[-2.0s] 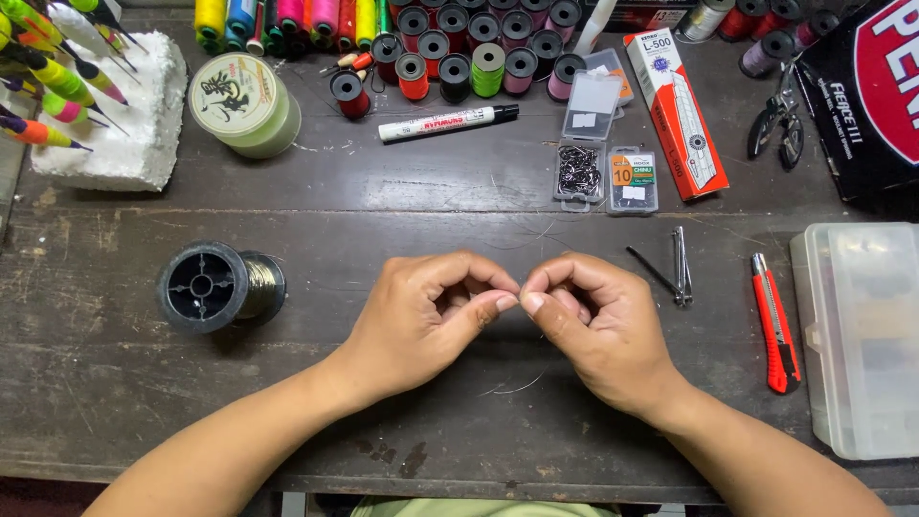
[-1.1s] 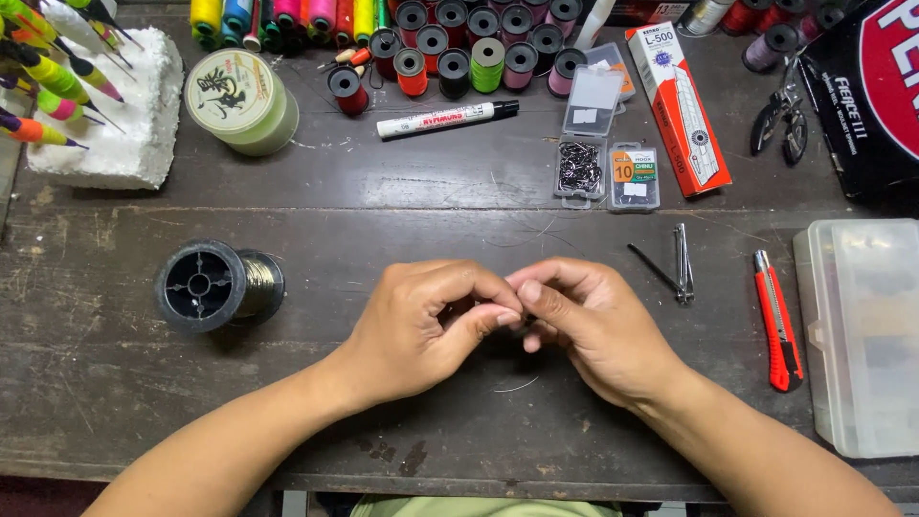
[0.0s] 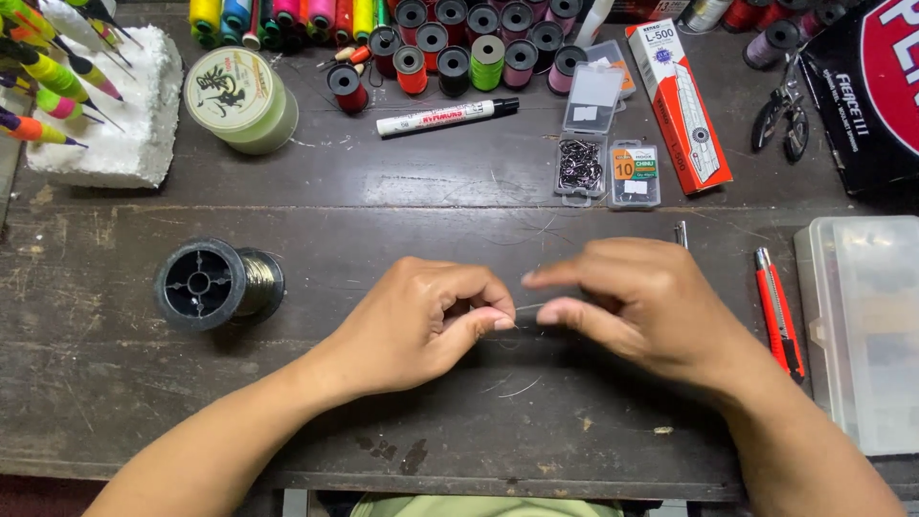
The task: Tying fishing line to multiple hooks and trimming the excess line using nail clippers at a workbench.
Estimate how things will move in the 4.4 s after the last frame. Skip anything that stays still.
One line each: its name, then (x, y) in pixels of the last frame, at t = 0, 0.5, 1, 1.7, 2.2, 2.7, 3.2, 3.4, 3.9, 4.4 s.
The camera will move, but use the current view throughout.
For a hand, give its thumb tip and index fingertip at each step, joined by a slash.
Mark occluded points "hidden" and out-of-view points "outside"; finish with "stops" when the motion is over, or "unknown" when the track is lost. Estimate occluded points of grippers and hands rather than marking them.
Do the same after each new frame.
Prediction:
length of clear fishing line: (526, 307) (525, 325) (524, 326) (521, 322) (520, 327) (520, 335) (522, 353) (523, 357) stops
small black fishing hook: hidden hidden (498, 332) (505, 342) (507, 345) (509, 354) (512, 363) stops
left hand: (510, 318)/(503, 324) (503, 319)/(496, 331) (504, 312)/(501, 323) (507, 316)/(509, 324) (510, 321)/(508, 329) (512, 325)/(512, 335) (517, 337)/(517, 348) (518, 341)/(518, 352) stops
right hand: (545, 312)/(533, 282) (637, 207)/(639, 198) (587, 300)/(583, 297) (536, 326)/(553, 311) (530, 330)/(558, 325) (530, 338)/(567, 331) (530, 353)/(567, 321) (532, 355)/(567, 318) stops

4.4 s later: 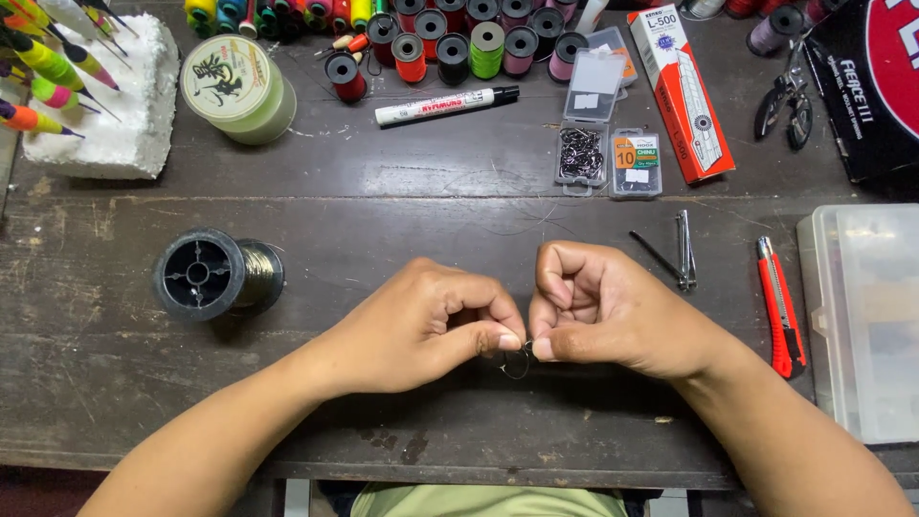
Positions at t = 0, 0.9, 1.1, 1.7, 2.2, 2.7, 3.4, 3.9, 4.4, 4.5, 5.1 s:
length of clear fishing line: (523, 353) (520, 345) (522, 352) (517, 350) (508, 338) (493, 315) (516, 327) (518, 291) (516, 296) (517, 301) (513, 276)
small black fishing hook: (510, 360) (506, 352) (511, 358) (510, 358) hidden hidden (492, 329) (492, 322) hidden hidden hidden
left hand: (518, 339)/(514, 347) (513, 327)/(509, 338) (517, 337)/(513, 345) (513, 334)/(509, 342) (509, 320)/(507, 330) (490, 302)/(502, 313) (503, 294)/(496, 305) (502, 293)/(495, 304) (506, 305)/(501, 315) (511, 314)/(510, 323) (494, 268)/(496, 271)
right hand: (535, 352)/(571, 304) (537, 343)/(579, 302) (534, 347)/(573, 303) (527, 345)/(580, 310) (515, 340)/(555, 311) (498, 348)/(489, 299) (627, 252)/(630, 240) (542, 278)/(534, 282) (532, 285)/(531, 289) (531, 287)/(529, 290) (507, 306)/(509, 253)

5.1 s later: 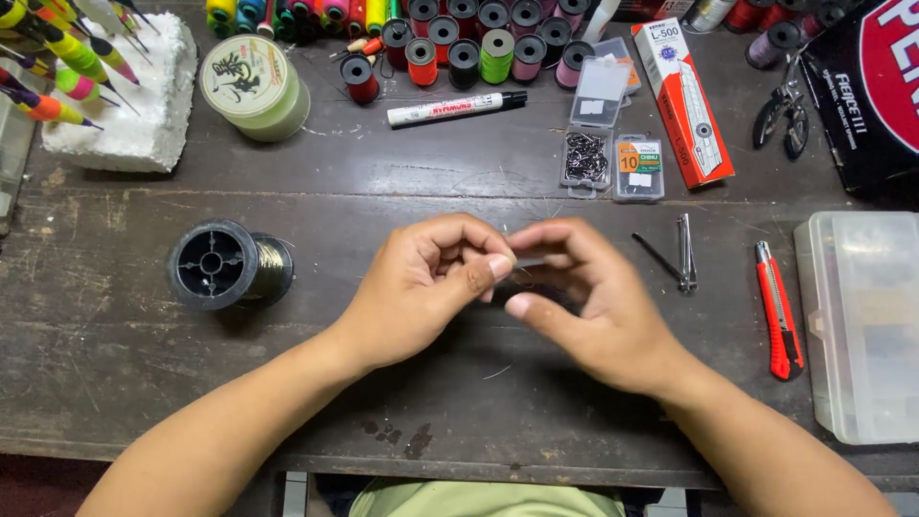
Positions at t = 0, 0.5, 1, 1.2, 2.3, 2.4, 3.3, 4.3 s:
length of clear fishing line: (521, 270) (519, 274) (542, 278) (547, 270) (543, 217) (541, 211) (527, 194) (603, 248)
small black fishing hook: hidden hidden (574, 236) (577, 236) (596, 237) (593, 246) hidden hidden
left hand: (504, 261)/(505, 266) (501, 270)/(498, 275) (512, 285)/(516, 287) (512, 283)/(523, 288) (449, 210)/(468, 222) (437, 202)/(454, 216) (398, 180)/(414, 203) (266, 250)/(285, 193)
right hand: (515, 300)/(517, 249) (539, 281)/(538, 284) (567, 271)/(561, 262) (573, 263)/(572, 254) (628, 204)/(628, 205) (632, 199)/(629, 201) (643, 193)/(644, 201) (619, 240)/(621, 258)

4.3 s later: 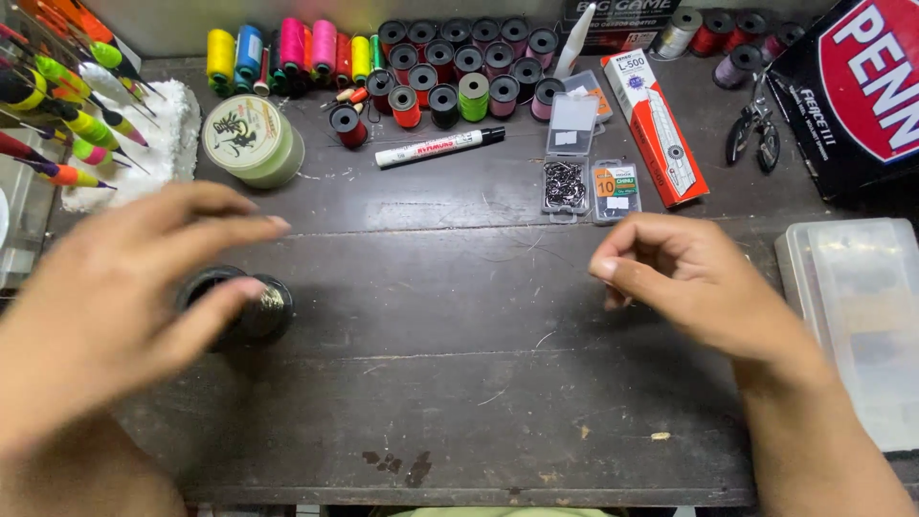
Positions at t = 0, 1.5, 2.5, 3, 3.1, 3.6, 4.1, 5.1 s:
metal nail clippers: (639, 266) (639, 266) (644, 251) (536, 259) (530, 260) (524, 262) (526, 266) (531, 279)
length of clear fishing line: (582, 273) (519, 327) (517, 320) (509, 302) (509, 302) (507, 302) (507, 304) (510, 310)
left hand: (264, 296)/(281, 242) (496, 296)/(492, 293) (493, 299)/(495, 291) (500, 306)/(502, 297) (500, 306)/(502, 298) (499, 308)/(499, 300) (499, 307)/(500, 300) (506, 315)/(503, 307)
right hand: (596, 266)/(600, 281) (545, 357)/(553, 364) (642, 279)/(645, 240) (557, 306)/(575, 227) (550, 307)/(572, 231) (542, 311)/(567, 237) (544, 313)/(569, 240) (545, 316)/(571, 258)

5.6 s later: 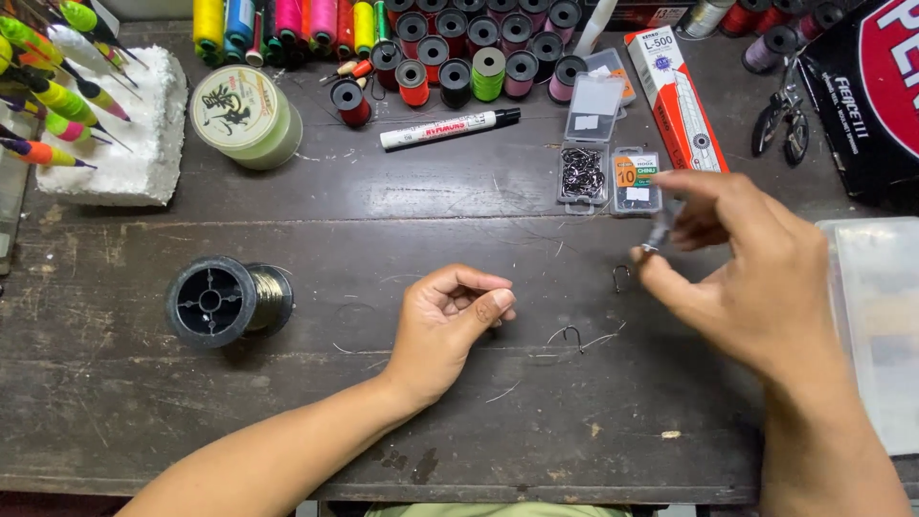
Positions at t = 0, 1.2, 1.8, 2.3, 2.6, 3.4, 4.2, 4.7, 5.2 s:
metal nail clippers: (658, 234) hidden (703, 279) stops
length of clear fishing line: (517, 299) (501, 289) (654, 250) (565, 300) (560, 301) (547, 252) (531, 272) (528, 267) (518, 247)
small black fishing hook: (620, 276) (620, 276) (620, 276) hidden hidden (608, 320) stops
small black fishing hook: hidden hidden hidden hidden hidden hidden hidden (596, 151) (579, 181)
left hand: (507, 296)/(508, 292) (482, 291)/(479, 295) (446, 446)/(438, 381) (545, 363)/(552, 297) (556, 324)/(551, 302) (490, 294)/(487, 202) (519, 259)/(522, 252) (514, 254)/(518, 247) (499, 244)/(505, 228)
right hand: (647, 257)/(675, 183) (675, 253)/(671, 251) (714, 212)/(719, 211) (573, 302)/(588, 296) (571, 299)/(582, 294) (578, 210)/(588, 210) (605, 175)/(605, 159) (610, 149)/(608, 143) (591, 180)/(589, 181)

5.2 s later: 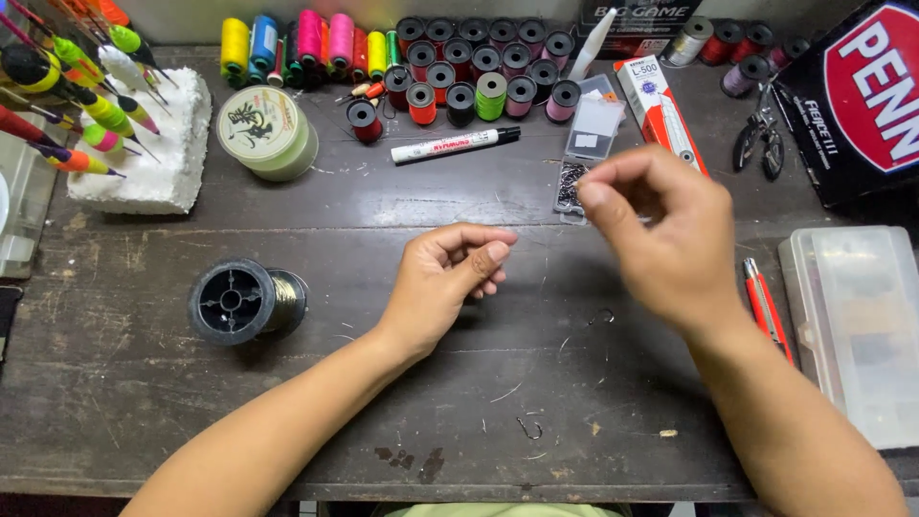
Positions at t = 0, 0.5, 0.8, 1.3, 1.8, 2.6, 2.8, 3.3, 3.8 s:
length of clear fishing line: (521, 251) (523, 252) (510, 261) (490, 263) (480, 215) (508, 270) (507, 275) (512, 264) (511, 272)
small black fishing hook: (577, 188) (525, 255) (509, 260) (490, 259) (437, 200) (510, 260) (510, 263) (510, 251) (499, 250)
left hand: (504, 248)/(508, 235) (508, 260)/(514, 262) (503, 261)/(511, 255) (487, 243)/(491, 239) (419, 200)/(421, 200) (506, 265)/(504, 265) (490, 252)/(503, 241) (507, 251)/(510, 234) (496, 247)/(495, 243)
right hand: (588, 187)/(586, 189) (541, 253)/(539, 244) (525, 267)/(519, 258) (493, 275)/(485, 250) (546, 226)/(533, 234) (516, 246)/(516, 243) (513, 248)/(516, 245) (515, 239)/(515, 238) (521, 284)/(525, 287)

